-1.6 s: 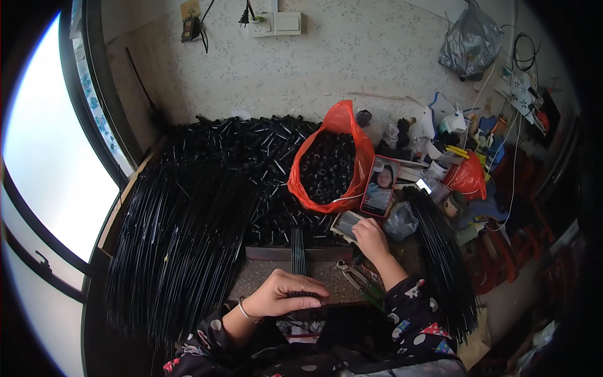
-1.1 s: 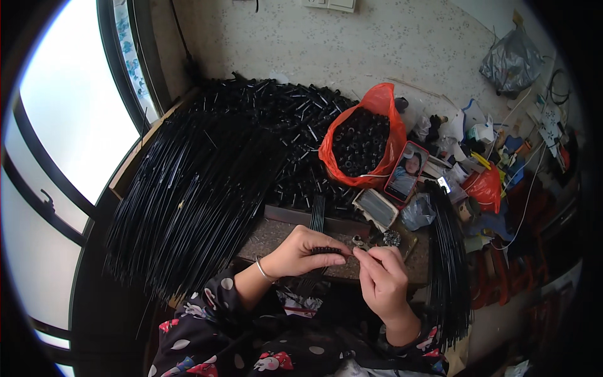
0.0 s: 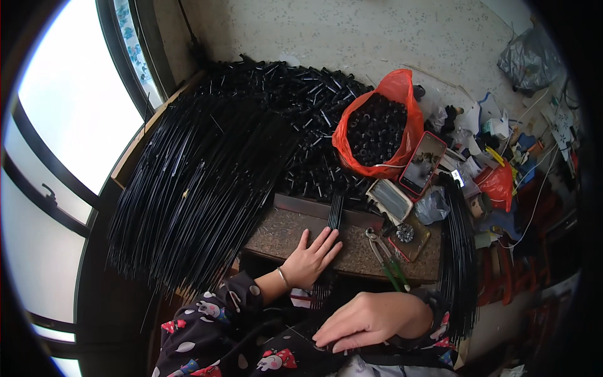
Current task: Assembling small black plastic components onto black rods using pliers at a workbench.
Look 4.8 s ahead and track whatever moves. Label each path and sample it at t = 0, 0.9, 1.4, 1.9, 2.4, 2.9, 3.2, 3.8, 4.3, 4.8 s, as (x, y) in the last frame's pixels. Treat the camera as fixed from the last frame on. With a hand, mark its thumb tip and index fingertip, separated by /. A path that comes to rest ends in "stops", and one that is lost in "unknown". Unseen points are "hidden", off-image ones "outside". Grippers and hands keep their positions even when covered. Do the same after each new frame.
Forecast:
bundle of black umbrella ribs: (325, 269) (319, 271) (315, 272) (315, 272) (315, 272) (315, 278) stops
thin metal wire: (303, 336) (313, 322) stops
right hand: (336, 328)/(325, 324) (349, 213)/(347, 211) (344, 210)/(345, 207) (360, 220)/(356, 216) (385, 201)/(387, 198) (361, 212)/(358, 208) (353, 215)/(348, 212) (351, 213)/(348, 210) (347, 208)/(344, 208) (355, 213)/(351, 210)

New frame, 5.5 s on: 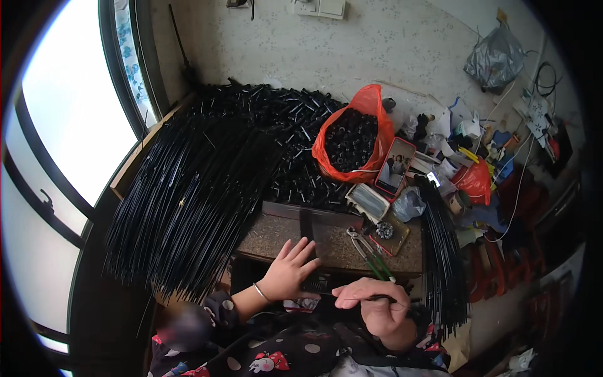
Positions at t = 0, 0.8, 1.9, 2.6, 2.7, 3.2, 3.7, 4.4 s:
bundle of black umbrella ribs: (313, 278) (328, 246) (324, 279) (324, 285) (320, 288) (323, 292) (314, 296) (309, 298)
black plastic tube runner: hidden hidden (298, 134) (292, 131) (289, 162) (290, 181) (316, 233) (307, 258)
black plastic tube sleeve: hidden hidden hidden hidden hidden hidden (304, 233) (283, 254)
thin metal wire: hidden hidden (333, 254) (334, 255) (328, 258) (330, 260) (330, 262) (318, 264)
left hand: (315, 292)/(319, 260) (311, 238)/(335, 239) (298, 145)/(302, 131) (297, 140)/(295, 134) (294, 167)/(287, 162) (299, 187)/(291, 181) (321, 230)/(320, 232) (301, 263)/(306, 256)
right hand: (380, 303)/(357, 294) (401, 212)/(387, 208) (331, 255)/(324, 254) (331, 256)/(324, 255) (327, 258)/(321, 256) (333, 264)/(328, 263) (319, 267)/(316, 264) (318, 267)/(322, 263)

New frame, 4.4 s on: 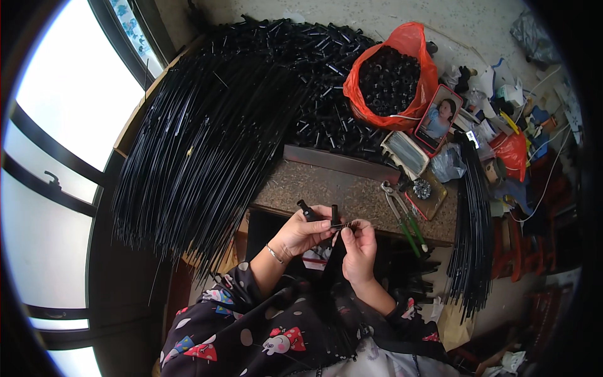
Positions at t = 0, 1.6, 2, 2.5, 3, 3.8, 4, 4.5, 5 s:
bundle of black umbrella ribs: (334, 264) (328, 266) (328, 276) (333, 268) (332, 265) (330, 278) (332, 277) (334, 286) (335, 253)
black plastic tube runner: (335, 217) (330, 224) (325, 246) (344, 220) (339, 223) (352, 233) (356, 235) (341, 276) (349, 227)
black plastic tube sleeve: (307, 210) (303, 219) (302, 228) (349, 195) (342, 201) (359, 213) (363, 218) (358, 216) (353, 214)
thin metal wire: (347, 225) (334, 227) (335, 241) (352, 230) hidden hidden hidden hidden (359, 246)
left hand: (328, 222)/(334, 213) (325, 232)/(326, 223) (321, 246)/(323, 239) (347, 206)/(356, 195) (340, 219)/(338, 207) (345, 250)/(347, 228) (342, 250)/(349, 234) (334, 268)/(340, 258) (349, 251)/(343, 230)
right hand: (348, 229)/(352, 224) (338, 234)/(326, 229) (335, 246)/(323, 240) (343, 236)/(340, 236) (341, 236)/(338, 235) (351, 243)/(344, 230) (354, 249)/(342, 237) (346, 274)/(335, 259) (341, 246)/(346, 237)

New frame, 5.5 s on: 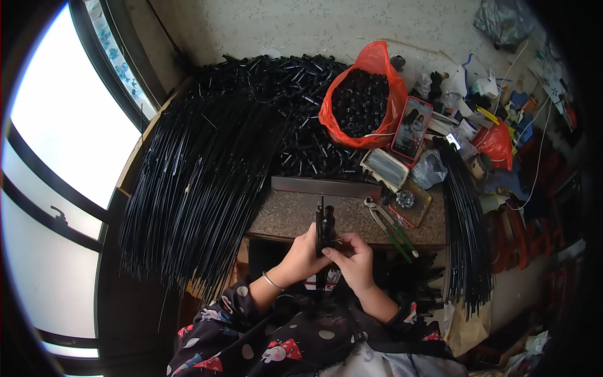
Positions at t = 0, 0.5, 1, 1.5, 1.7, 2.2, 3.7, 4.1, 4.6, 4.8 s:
bundle of black umbrella ribs: (322, 259) (323, 255) (306, 242) (286, 219) (288, 215) (285, 231) (289, 213) (279, 215) (276, 222) (276, 226)
green-handled pliers: (389, 227) (389, 227) (388, 223) (366, 230) (369, 245) (357, 270) (348, 259) (348, 255) stops
black plastic tube runner: (329, 229) (328, 239) (310, 238) (290, 199) (297, 193) (289, 214) (301, 204) (289, 197) (280, 204) (278, 210)
black plastic tube sleeve: (330, 213) (329, 227) (306, 227) (289, 182) (288, 185) (287, 195) hidden hidden (277, 186) (273, 195)
left hand: (336, 259)/(330, 228) (336, 258)/(338, 249) (339, 251)/(327, 249) (330, 254)/(308, 172) (329, 257)/(303, 168) (319, 282)/(318, 193) (321, 271)/(313, 202) (322, 258)/(311, 201) (324, 237)/(312, 207) (321, 236)/(305, 203)
right hand: (330, 248)/(339, 240) (330, 253)/(343, 228) (377, 247)/(384, 233) (371, 279)/(376, 270) (378, 285)/(386, 280) (380, 296)/(366, 299) (344, 302)/(335, 286) (340, 291)/(329, 270) (329, 282)/(331, 278) (331, 282)/(335, 273)

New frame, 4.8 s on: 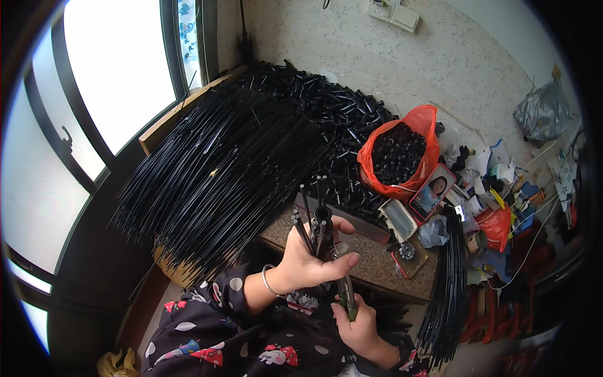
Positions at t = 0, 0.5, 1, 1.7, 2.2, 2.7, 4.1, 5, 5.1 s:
bundle of black umbrella ribs: (316, 243) (301, 230) (318, 235) (304, 232) (309, 229) (330, 234) (324, 235) (352, 271) (355, 273)
green-handled pliers: (346, 285) (378, 264) (381, 272) (357, 274) (347, 282) (351, 289) (392, 238) (416, 258) (418, 262)
black plastic tube runner: (323, 229) (309, 223) (326, 225) (315, 225) (321, 220) (343, 226) (331, 238) (363, 266) (366, 269)
black plastic tube sleeve: (323, 215) (309, 205) (312, 208) (317, 212) (324, 206) (351, 214) hidden (367, 260) (370, 263)
left hand: (355, 264)/(349, 231) (332, 248)/(326, 234) (331, 252)/(327, 238) (334, 245)/(330, 233) (345, 266)/(335, 229) (355, 284)/(352, 240) (353, 259)/(348, 240) (376, 300)/(377, 256) (376, 301)/(376, 253)
right hand: (333, 306)/(338, 299) (374, 313)/(380, 291) (400, 296)/(399, 289) (365, 289)/(374, 274) (351, 310)/(353, 295) (352, 310)/(349, 300) (404, 255)/(406, 248) (370, 282)/(379, 274) (369, 283)/(379, 276)

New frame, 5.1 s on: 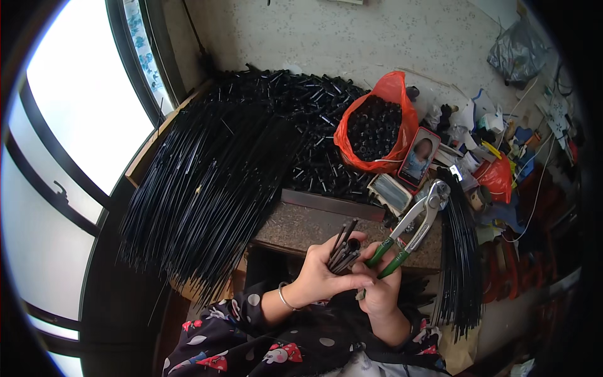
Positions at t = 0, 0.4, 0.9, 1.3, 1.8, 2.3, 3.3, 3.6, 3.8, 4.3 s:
bundle of black umbrella ribs: (341, 257) (349, 257) (310, 235) (317, 238) (300, 241) (298, 240) (366, 271) (357, 270) (362, 260) (378, 253)
green-handled pliers: (409, 232) (402, 224) (342, 286) (359, 281) (344, 280) (374, 243) stops
black plastic tube runner: (351, 251) (368, 244) (318, 226) (326, 232) (307, 233) (306, 235) hidden hidden hidden hidden
black plastic tube sleeve: (354, 244) hidden hidden hidden (307, 221) (307, 225) hidden hidden hidden hidden
left hand: (369, 281)/(359, 232) (363, 282)/(366, 237) (340, 261)/(328, 237) (342, 256)/(328, 244) (344, 258)/(324, 243) (329, 250)/(319, 241) (319, 282)/(326, 291) (357, 254)/(357, 250) (368, 255)/(363, 245) (364, 149)/(364, 144)
right hand: (356, 265)/(367, 255) (365, 269)/(377, 254) (350, 305)/(337, 287) (365, 295)/(363, 279) (345, 297)/(344, 274) (374, 260)/(386, 251) (459, 256)/(447, 245) (384, 253)/(382, 245) (379, 250)/(381, 242) (401, 234)/(395, 230)

